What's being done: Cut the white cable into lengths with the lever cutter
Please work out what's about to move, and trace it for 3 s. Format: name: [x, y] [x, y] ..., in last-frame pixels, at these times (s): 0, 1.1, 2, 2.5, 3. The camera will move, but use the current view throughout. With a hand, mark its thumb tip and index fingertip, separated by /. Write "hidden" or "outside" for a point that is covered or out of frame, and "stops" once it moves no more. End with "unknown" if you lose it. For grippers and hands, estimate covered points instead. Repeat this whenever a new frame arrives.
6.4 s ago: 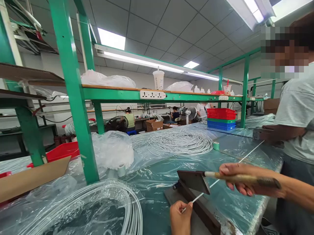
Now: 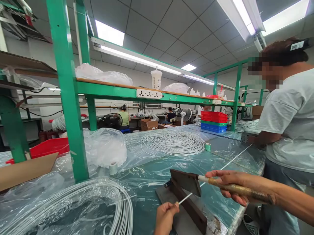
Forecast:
lever cutter arm with wooden handle: [199, 178] [206, 188] [163, 150] stops
long white cable: [187, 197] [172, 190] [168, 183] [166, 178] [179, 188]
left hand: [179, 200]/[177, 212] [171, 193]/[174, 203] unknown
right hand: [216, 179]/[209, 176] [229, 209]/[212, 191] [157, 133]/[156, 134] unknown

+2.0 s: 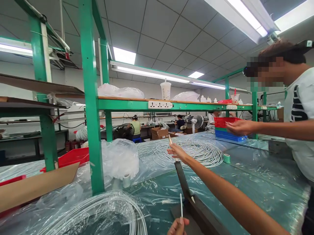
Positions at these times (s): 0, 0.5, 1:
long white cable: [187, 203] [184, 197] [199, 210]

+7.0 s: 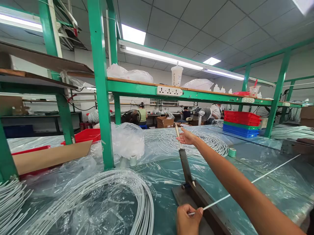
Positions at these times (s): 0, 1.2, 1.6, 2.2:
lever cutter arm with wooden handle: [182, 150] hidden hidden [210, 164]
long white cable: [212, 204] [203, 209] [201, 209] [190, 191]
left hand: [199, 206]/[194, 217] [199, 207]/[195, 217] [199, 207]/[195, 217] [191, 195]/[191, 207]

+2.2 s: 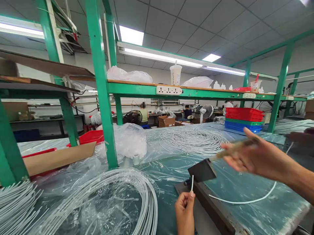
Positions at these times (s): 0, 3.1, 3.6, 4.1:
lever cutter arm with wooden handle: [210, 160] [186, 147] stops
long white cable: [192, 187] hidden [233, 204] [225, 196]
right hand: [241, 134]/[218, 147] [165, 208]/outside [187, 198]/[199, 221] [191, 133]/[186, 137]

